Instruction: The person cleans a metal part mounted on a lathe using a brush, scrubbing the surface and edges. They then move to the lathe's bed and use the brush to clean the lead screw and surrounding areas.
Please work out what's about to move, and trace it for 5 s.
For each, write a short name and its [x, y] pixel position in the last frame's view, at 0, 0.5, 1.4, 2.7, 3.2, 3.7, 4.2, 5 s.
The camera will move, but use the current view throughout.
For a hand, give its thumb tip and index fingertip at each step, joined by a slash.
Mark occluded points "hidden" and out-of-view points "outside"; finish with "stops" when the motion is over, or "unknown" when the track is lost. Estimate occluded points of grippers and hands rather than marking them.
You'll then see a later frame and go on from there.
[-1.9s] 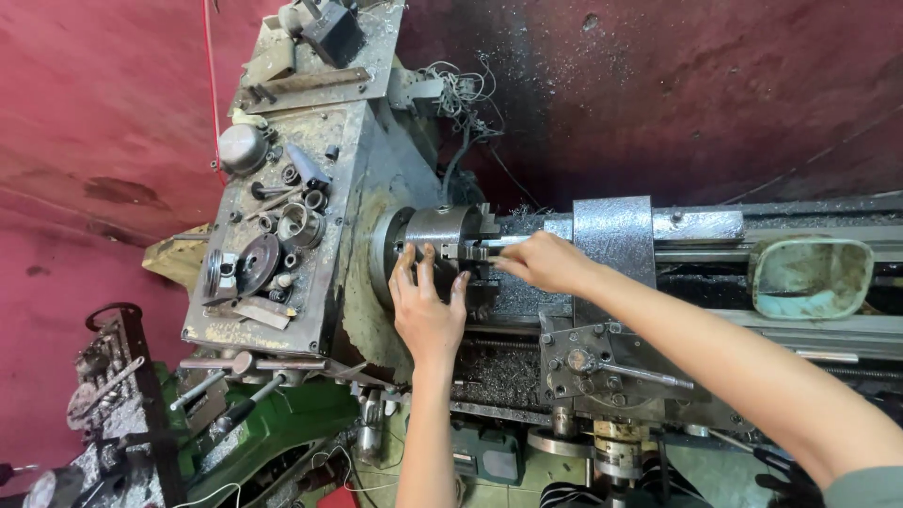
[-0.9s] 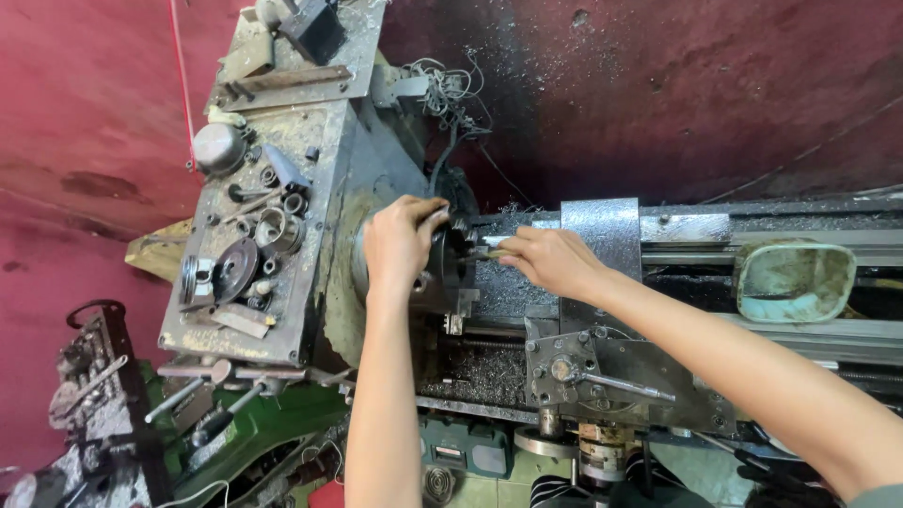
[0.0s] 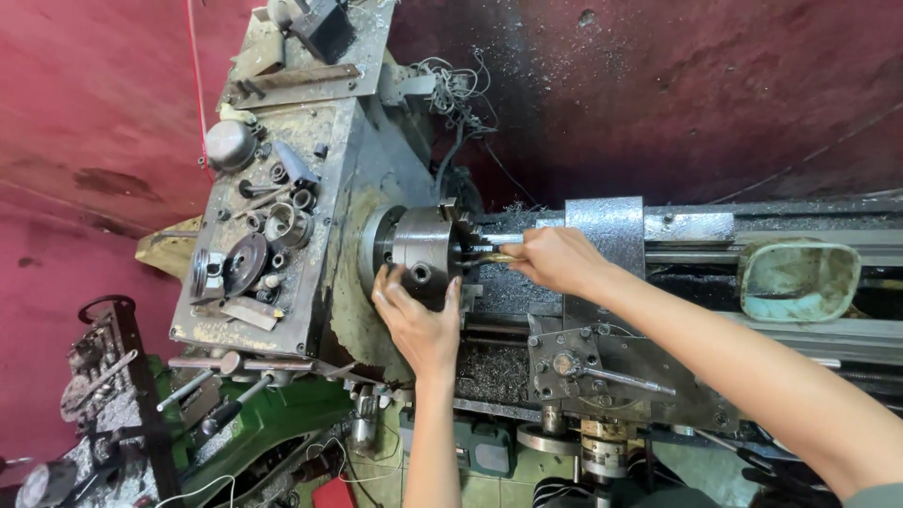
small paintbrush with yellow and red handle: [499, 258] [493, 251] [487, 253] [490, 257] [499, 251] [473, 254] [470, 262] [476, 257]
left hand: [458, 285]/[402, 268] [454, 285]/[424, 275] [453, 273]/[428, 259] stops
right hand: [510, 263]/[522, 263] [508, 251]/[504, 246] [507, 255]/[499, 250] [497, 259]/[502, 259] [510, 254]/[518, 251] [492, 255]/[478, 247] [474, 271]/[486, 268] [484, 254]/[484, 265]

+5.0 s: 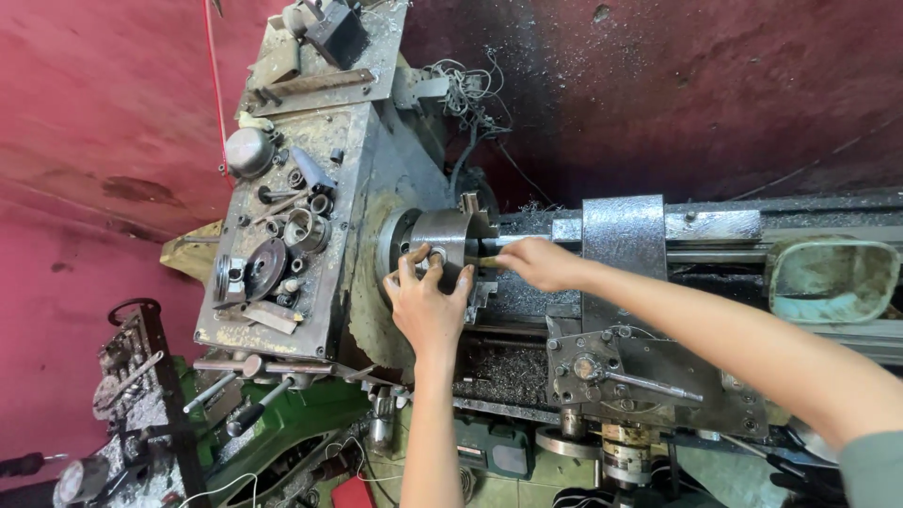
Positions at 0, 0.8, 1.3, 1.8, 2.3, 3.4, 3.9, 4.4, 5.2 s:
small paintbrush with yellow and red handle: [491, 261] [516, 259] [522, 264] [501, 261] [501, 257] [512, 257] [500, 263] [525, 255] [525, 257]
left hand: [470, 273]/[441, 261] [470, 272]/[440, 262] [472, 273]/[442, 260] [472, 272]/[442, 260] [471, 271]/[440, 259] [471, 272]/[440, 258] [470, 272]/[440, 258] [470, 272]/[439, 259] [463, 255]/[443, 250]
right hand: [499, 258]/[498, 268] [537, 263]/[540, 259] [540, 269]/[542, 268] [518, 264]/[516, 260] [519, 263]/[510, 257] [544, 254]/[531, 255] [531, 265]/[511, 262] [566, 254]/[551, 256] [570, 261]/[548, 255]

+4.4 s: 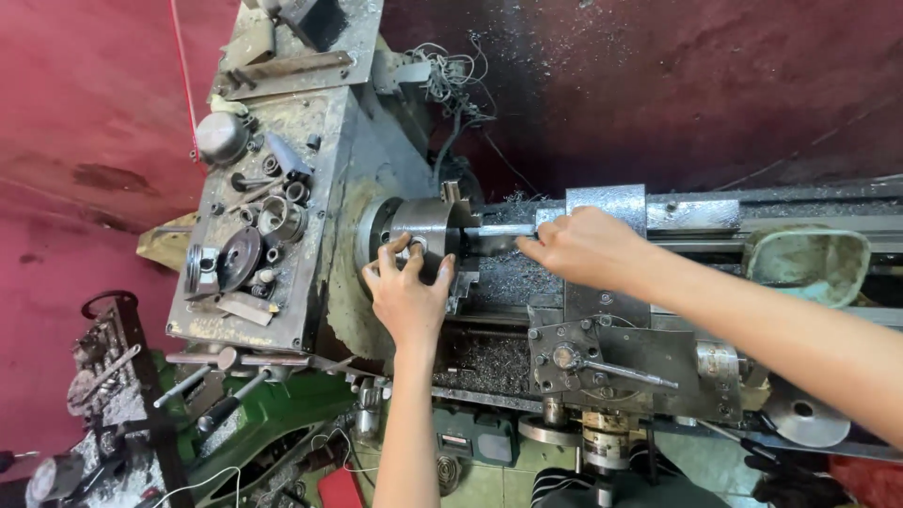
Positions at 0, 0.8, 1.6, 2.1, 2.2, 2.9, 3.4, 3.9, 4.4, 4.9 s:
small paintbrush with yellow and red handle: [508, 246] [509, 248] [507, 243] [504, 242] [505, 245] [490, 251] [479, 248] [489, 240] [513, 248] [497, 242]
left hand: [453, 262]/[421, 249] [446, 246]/[426, 240] [456, 293]/[455, 280] [449, 241]/[443, 223] [447, 223]/[436, 190] [455, 281]/[407, 243] stops
right hand: [550, 245]/[534, 246] [554, 251]/[532, 246] [537, 251]/[528, 242] [537, 246]/[526, 241] [539, 246]/[525, 242] [519, 255]/[502, 250] [500, 253]/[486, 250] [521, 244]/[503, 240] [546, 255]/[527, 247] [516, 244]/[500, 241]

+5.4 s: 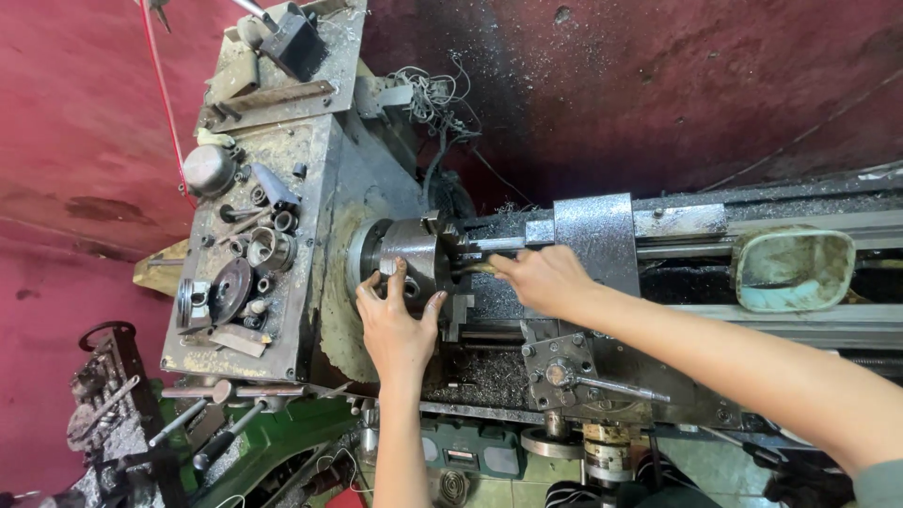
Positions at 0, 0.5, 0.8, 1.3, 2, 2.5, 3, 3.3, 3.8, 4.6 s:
right hand: [498, 274]/[487, 262] [497, 272]/[484, 259] [498, 275]/[501, 293] [495, 277]/[501, 277] [505, 276]/[492, 262] [504, 266]/[484, 256] [498, 263]/[488, 257] [503, 272]/[477, 264] [502, 258]/[484, 251] [504, 262]/[501, 259]

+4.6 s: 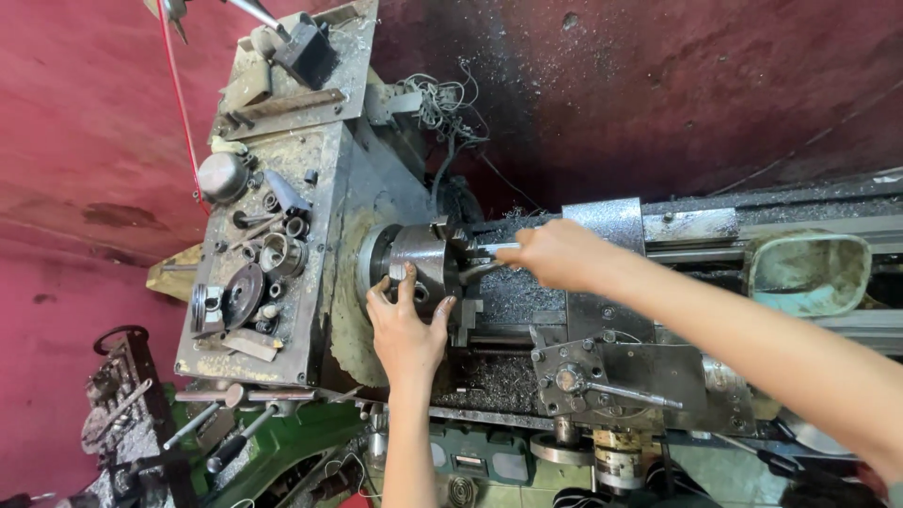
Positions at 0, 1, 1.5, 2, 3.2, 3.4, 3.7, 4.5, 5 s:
small paintbrush with yellow and red handle: [491, 264] [479, 268] [481, 268] [506, 270] [514, 279] [514, 277] [511, 270] stops
left hand: [455, 303]/[412, 269] [453, 304]/[411, 268] [452, 304]/[411, 269] [453, 304]/[410, 268] [472, 338]/[450, 330] [472, 337]/[450, 315] [475, 337]/[448, 308] [442, 274]/[431, 257] [441, 260]/[438, 247]
right hand: [511, 265]/[508, 263] [499, 266]/[480, 264] [507, 265]/[488, 261] [545, 267]/[521, 263] [542, 285]/[518, 272] [539, 283]/[518, 268] [539, 276]/[520, 262] [521, 275]/[513, 262] [524, 272]/[519, 267]

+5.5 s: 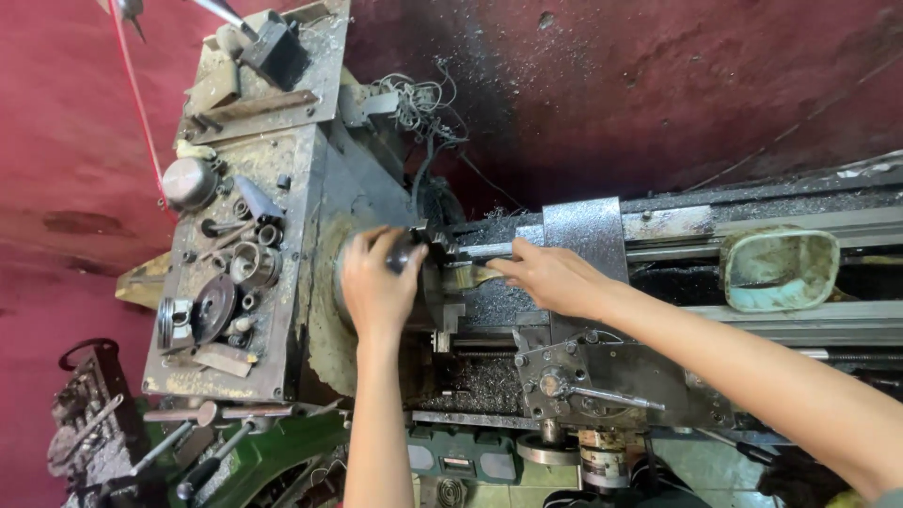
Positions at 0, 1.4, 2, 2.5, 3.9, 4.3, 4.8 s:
small paintbrush with yellow and red handle: [483, 274] [489, 275] [493, 275] [495, 270] [457, 280] [482, 273] [451, 281]
left hand: [425, 252]/[404, 236] [430, 277]/[411, 250] stops
right hand: [509, 279]/[492, 267] [503, 284]/[516, 285] [509, 280]/[517, 278] [511, 274]/[511, 270] [460, 291]/[461, 284] [497, 278]/[494, 276] [453, 287]/[455, 287]

